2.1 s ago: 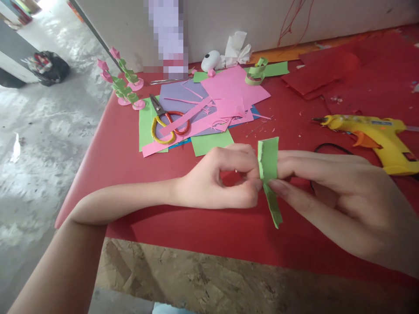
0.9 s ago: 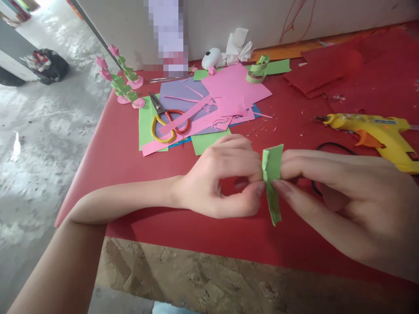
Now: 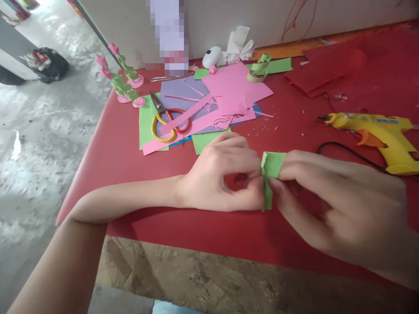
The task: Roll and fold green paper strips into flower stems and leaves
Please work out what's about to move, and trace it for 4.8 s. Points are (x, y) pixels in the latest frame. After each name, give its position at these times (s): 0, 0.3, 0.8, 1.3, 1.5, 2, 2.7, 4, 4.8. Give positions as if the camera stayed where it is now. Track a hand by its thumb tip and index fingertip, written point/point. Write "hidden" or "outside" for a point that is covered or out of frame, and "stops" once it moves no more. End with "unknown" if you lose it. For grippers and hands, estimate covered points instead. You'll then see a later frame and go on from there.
folded green paper strip: (270, 176) (271, 184) (274, 188) (269, 191) (264, 181) (272, 188) (272, 192) (273, 197) (269, 205)
left hand: (260, 179)/(238, 190) (264, 175)/(243, 191) (269, 180)/(249, 198) (257, 183)/(234, 196) (254, 182)/(232, 191) (263, 182)/(239, 195) (267, 178)/(241, 192) (264, 180)/(244, 193) (257, 185)/(238, 197)
right hand: (274, 179)/(279, 197) (276, 176)/(295, 202) (271, 176)/(286, 201) (269, 180)/(277, 198) (265, 181)/(275, 198) (273, 177)/(277, 193) (272, 176)/(279, 195) (277, 177)/(280, 197) (268, 181)/(276, 202)

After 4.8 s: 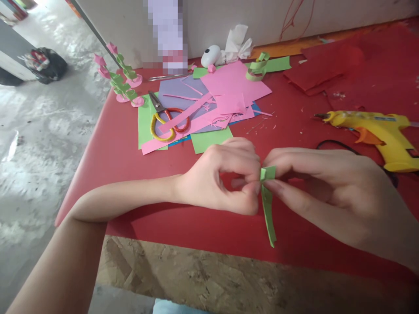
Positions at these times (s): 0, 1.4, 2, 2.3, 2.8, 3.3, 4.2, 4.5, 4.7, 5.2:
folded green paper strip: (266, 202) (273, 208) (261, 198) (260, 186) (266, 202) (263, 204) (263, 203) (283, 178) (283, 177) (286, 166)
left hand: (254, 183)/(236, 195) (263, 184)/(234, 196) (247, 184)/(224, 195) (251, 179)/(230, 190) (260, 178)/(239, 191) (260, 175)/(238, 188) (256, 174)/(234, 187) (275, 154)/(278, 155) (280, 164)/(285, 161) (273, 172)/(284, 175)
right hand: (265, 178)/(274, 200) (280, 178)/(292, 202) (263, 184)/(267, 201) (264, 182)/(269, 195) (270, 180)/(275, 198) (267, 180)/(266, 194) (268, 182)/(269, 191) (287, 155)/(281, 168) (289, 153)/(282, 170) (290, 160)/(283, 162)

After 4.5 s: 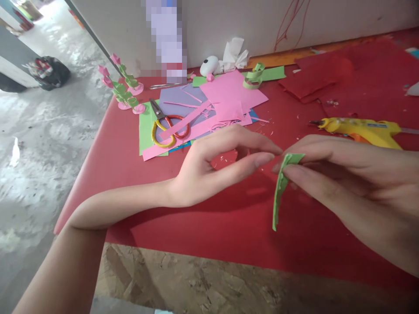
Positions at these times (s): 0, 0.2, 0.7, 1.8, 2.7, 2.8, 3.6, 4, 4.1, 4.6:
folded green paper strip: (281, 186) (280, 185) (283, 174) (280, 179) (284, 172) (286, 172) (301, 165) (305, 167) (303, 168) (323, 166)
left hand: (272, 163)/(275, 164) (277, 172)/(282, 169) (271, 180)/(282, 183) (276, 185)/(274, 184) (284, 182)/(285, 178) (283, 182)/(285, 177) (271, 188)/(295, 187) (261, 178)/(273, 194) (259, 175)/(272, 192) (260, 171)/(271, 167)
right hand: (284, 164)/(279, 175) (285, 162)/(280, 178) (287, 168)/(281, 170) (293, 181)/(286, 176) (284, 196)/(294, 179) (285, 197)/(293, 179) (289, 184)/(291, 193) (302, 190)/(294, 175) (301, 193)/(286, 177) (284, 181)/(290, 183)

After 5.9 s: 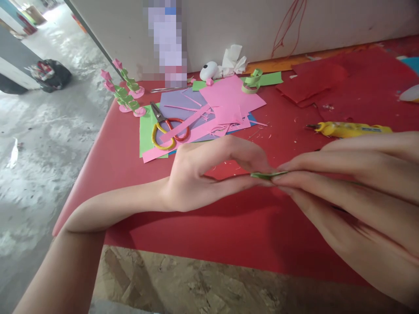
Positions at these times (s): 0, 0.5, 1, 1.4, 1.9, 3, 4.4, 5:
folded green paper strip: (274, 175) (315, 179) (301, 178) (298, 179) (336, 133) (302, 163) (295, 177) (289, 179)
left hand: (263, 186)/(267, 174) (267, 186)/(260, 177) (265, 180)/(275, 170) (271, 184)/(273, 188) (266, 159)/(264, 162) (259, 177)/(279, 167) (258, 187)/(276, 186) (273, 190)/(277, 192)
right hand: (288, 178)/(279, 183) (284, 186)/(280, 162) (295, 186)/(281, 167) (289, 184)/(275, 171) (276, 161)/(279, 159) (266, 171)/(273, 181) unknown

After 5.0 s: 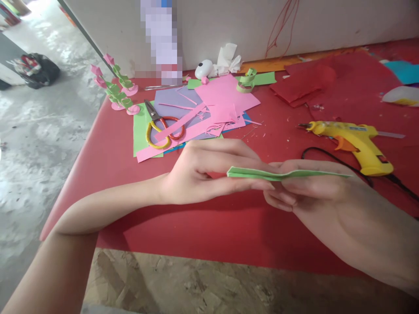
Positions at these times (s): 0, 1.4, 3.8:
folded green paper strip: (283, 176) (271, 157) (279, 161)
left hand: (267, 188)/(271, 190) (254, 159)/(265, 142) (254, 170)/(305, 169)
right hand: (265, 179)/(283, 199) (271, 159)/(265, 168) (296, 155)/(292, 189)

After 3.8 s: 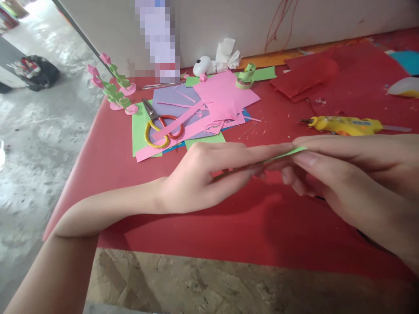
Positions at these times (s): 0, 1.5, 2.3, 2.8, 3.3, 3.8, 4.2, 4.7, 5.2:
folded green paper strip: (278, 158) (280, 156) (265, 167) (262, 166) (267, 171) (287, 174) (282, 179) (242, 128) (263, 123)
left hand: (253, 168)/(306, 166) (241, 177)/(281, 163) (260, 178)/(311, 165) (270, 179)/(299, 154) (270, 182)/(315, 167) (285, 239)/(322, 162) (268, 218)/(291, 164) (267, 132)/(243, 170) (256, 151)/(251, 158)
right hand: (296, 151)/(292, 186) (278, 158)/(272, 177) (264, 167)/(253, 180) (264, 168)/(254, 170) (270, 174)/(257, 185) (303, 165)/(302, 188) (293, 167)/(319, 196) (267, 156)/(257, 166) (254, 164)/(254, 173)

